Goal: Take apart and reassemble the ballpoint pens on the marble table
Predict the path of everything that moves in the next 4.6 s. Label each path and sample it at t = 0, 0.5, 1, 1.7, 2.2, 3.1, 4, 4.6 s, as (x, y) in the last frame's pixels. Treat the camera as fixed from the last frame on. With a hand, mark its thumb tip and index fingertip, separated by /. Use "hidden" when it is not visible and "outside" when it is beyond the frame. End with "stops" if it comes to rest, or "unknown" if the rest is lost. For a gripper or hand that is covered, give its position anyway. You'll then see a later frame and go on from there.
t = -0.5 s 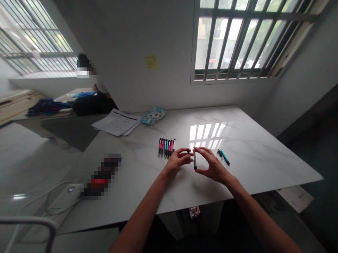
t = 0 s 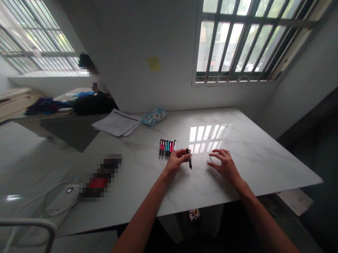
thin pen ink refill: hidden hidden hidden (211, 160) (208, 156) (200, 147) (190, 148) (191, 146)
left hand: (192, 156)/(191, 152) (194, 159)/(194, 155) (196, 163)/(196, 159) (194, 160)/(194, 155) (194, 160)/(193, 155) (194, 160)/(193, 156) (192, 156)/(191, 154) (193, 156)/(191, 155)
right hand: (209, 162)/(208, 155) (207, 157)/(206, 157) (197, 158)/(195, 158) (214, 164)/(214, 164) (211, 156)/(212, 157) (198, 148)/(200, 148) (196, 145)/(195, 144) (194, 139)/(194, 137)

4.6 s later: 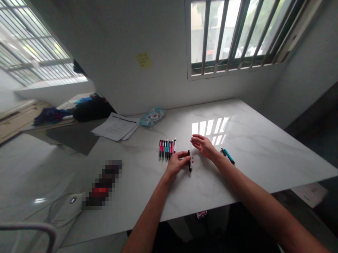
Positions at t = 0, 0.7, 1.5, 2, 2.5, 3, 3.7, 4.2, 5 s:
white pen barrel with black clicker: (191, 164) (190, 163) (183, 158) (170, 152) (172, 152) (171, 153) (175, 154) stops
black pen grip section: (189, 154) (188, 154) (200, 132) (193, 141) (190, 144) (192, 143) (188, 148) stops
thin pen ink refill: (191, 147) (190, 147) (183, 143) (180, 146) (180, 146) (181, 147) (181, 151) hidden hidden
left hand: (193, 157)/(191, 155) (193, 156)/(191, 154) (185, 153)/(182, 149) (172, 150)/(174, 147) (174, 151)/(176, 148) (174, 152)/(175, 148) (179, 152)/(180, 149) stops
right hand: (193, 138)/(193, 136) (190, 144)/(189, 140) (203, 130)/(202, 128) (192, 143)/(190, 139) (190, 146)/(188, 143) (193, 144)/(190, 142) (188, 150)/(186, 147) stops

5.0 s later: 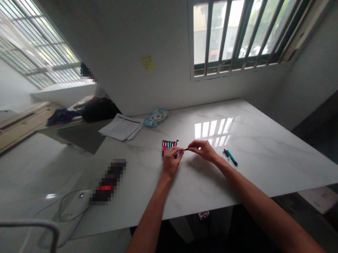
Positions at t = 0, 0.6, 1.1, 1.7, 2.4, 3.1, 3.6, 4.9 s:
white pen barrel with black clicker: (180, 152) (180, 153) (180, 153) (181, 154) (181, 154) (183, 155) (184, 146) (179, 144)
black pen grip section: (189, 149) (189, 150) (189, 150) (189, 150) (189, 150) (189, 155) (190, 152) (179, 154)
left hand: (183, 152)/(185, 150) (184, 153)/(185, 151) (184, 153)/(185, 151) (185, 153)/(185, 152) (185, 154)/(185, 152) (183, 152)/(183, 148) (171, 149)/(174, 145) (175, 149)/(178, 147)
right hand: (189, 149)/(188, 149) (188, 150)/(188, 150) (190, 149)/(191, 150) (190, 149)/(193, 151) (189, 153)/(189, 150) (188, 154)/(190, 154) (190, 151)/(192, 152) (232, 158)/(223, 148)

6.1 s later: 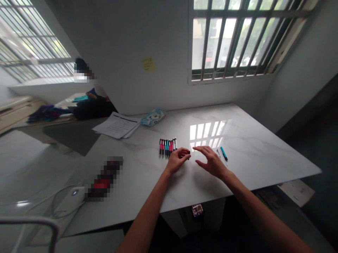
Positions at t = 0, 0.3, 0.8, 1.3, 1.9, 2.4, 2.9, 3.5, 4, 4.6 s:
teal pen barrel with black clicker: (224, 153) (224, 153) (224, 153) (224, 153) (224, 153) (224, 153) (224, 153) (224, 153) (218, 150) (200, 162)
black pen grip section: (187, 153) (186, 151) (182, 151) (180, 149) (181, 149) (181, 150) (182, 150) (181, 147) (189, 149) (196, 156)
left hand: (192, 156)/(190, 153) (189, 154)/(189, 151) (184, 152)/(185, 150) (181, 150)/(183, 148) (182, 151)/(183, 149) (184, 151)/(184, 149) (185, 152)/(185, 150) (185, 148)/(183, 143) (193, 151)/(190, 146) (200, 158)/(200, 154)
right hand: (198, 159)/(193, 148) (217, 146)/(216, 140) (195, 143)/(195, 140) (186, 149)/(186, 145) (185, 148)/(184, 146) (185, 148)/(187, 152) (186, 148)/(188, 154) (218, 153)/(213, 139) (219, 157)/(217, 140) (200, 170)/(196, 152)

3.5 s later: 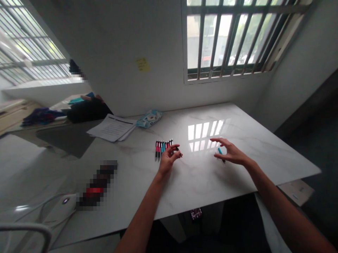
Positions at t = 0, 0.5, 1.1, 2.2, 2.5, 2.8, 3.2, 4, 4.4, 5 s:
teal pen barrel with black clicker: (221, 153) (215, 152) (197, 165) (190, 157) (192, 157) (190, 157) (191, 156) (191, 157) (190, 159) (194, 166)
black pen grip section: (177, 150) (185, 152) (193, 160) hidden hidden hidden hidden hidden hidden hidden
thin pen ink refill: (221, 160) (221, 160) (221, 160) hidden hidden hidden (221, 152) (196, 148) (191, 149) (198, 150)
left hand: (181, 151)/(179, 146) (189, 154)/(187, 149) (197, 161)/(197, 157) (193, 159)/(193, 154) (195, 160)/(195, 156) (193, 159)/(193, 154) (193, 158)/(193, 154) (194, 159)/(193, 155) (193, 157)/(191, 154) (198, 162)/(196, 159)
right hand: (215, 155)/(210, 141) (217, 160)/(215, 142) (197, 174)/(192, 156) (202, 155)/(200, 156) (198, 156)/(196, 156) (209, 153)/(209, 150) (229, 154)/(228, 156) (193, 154)/(192, 153) (213, 152)/(213, 150) (203, 143)/(202, 141)

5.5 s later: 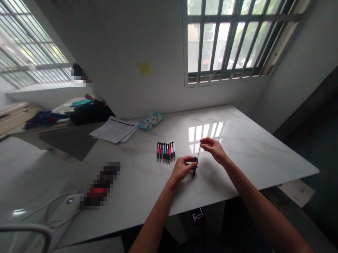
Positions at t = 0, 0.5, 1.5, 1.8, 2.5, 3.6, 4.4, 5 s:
teal pen barrel with black clicker: (195, 167) (195, 167) (168, 151) (168, 153) (174, 154) (180, 156) stops
black pen grip section: hidden hidden (198, 136) (191, 146) (189, 150) (188, 153) stops
thin pen ink refill: (199, 151) (198, 151) (178, 146) (178, 148) (181, 152) hidden hidden hidden
left hand: (199, 163)/(197, 160) (199, 163)/(198, 160) (172, 151)/(173, 148) (170, 153)/(172, 150) (176, 155)/(178, 152) (183, 156)/(184, 154) stops
right hand: (200, 145)/(200, 143) (200, 146)/(200, 143) (195, 137)/(194, 136) (189, 149)/(188, 144) (186, 152)/(185, 149) (186, 155)/(186, 151) (188, 156)/(185, 154) (189, 154)/(188, 151)

